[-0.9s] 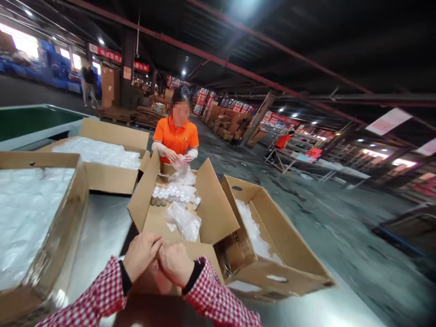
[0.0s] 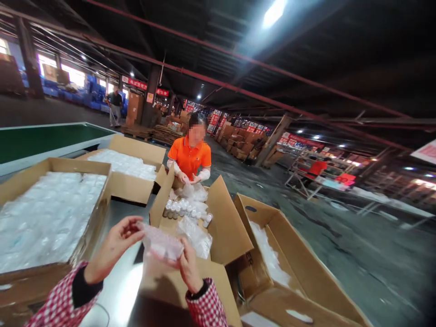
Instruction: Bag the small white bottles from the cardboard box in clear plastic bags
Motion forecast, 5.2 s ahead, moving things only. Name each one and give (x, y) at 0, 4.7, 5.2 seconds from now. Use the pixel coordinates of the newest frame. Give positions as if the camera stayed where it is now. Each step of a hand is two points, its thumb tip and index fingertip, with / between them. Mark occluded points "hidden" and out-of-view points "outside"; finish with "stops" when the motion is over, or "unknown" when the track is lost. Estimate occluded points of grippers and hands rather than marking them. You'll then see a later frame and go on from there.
clear bubble bag: hidden (195, 245) (180, 240)
left hand: (146, 229)/(143, 216) (189, 240)/(185, 230) (175, 232)/(173, 234)
right hand: (177, 241)/(171, 244) (194, 239)/(193, 242) unknown

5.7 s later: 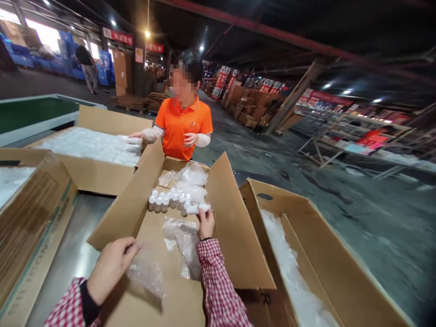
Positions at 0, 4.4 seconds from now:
clear bubble bag: (189, 248) (208, 238)
left hand: (141, 242)/(135, 256) outside/(93, 296)
right hand: (200, 207)/(200, 206) (227, 275)/(219, 270)

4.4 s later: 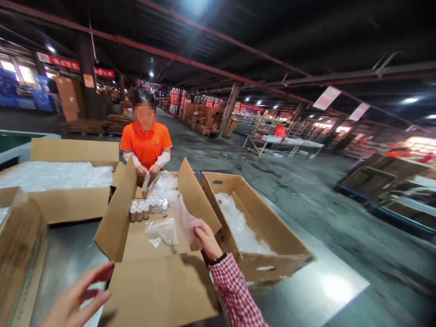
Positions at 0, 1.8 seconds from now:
clear bubble bag: (184, 219) (131, 248)
left hand: (107, 289)/(110, 268) (124, 234)/(121, 248)
right hand: (195, 227)/(190, 228) (164, 204)/(165, 204)

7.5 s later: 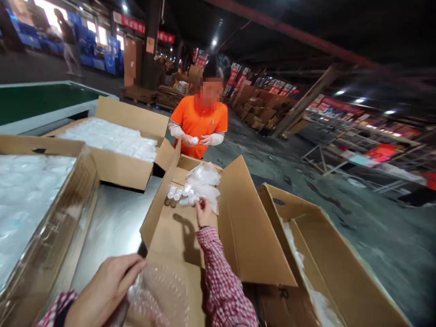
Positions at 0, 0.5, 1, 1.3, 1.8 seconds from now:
clear bubble bag: (158, 296) outside outside outside outside
small white bottle: (202, 203) (180, 321) outside outside outside
left hand: (144, 267)/(137, 291) (157, 293)/(148, 317) outside outside outside
right hand: (192, 200)/(193, 201) outside outside outside/(188, 313) outside

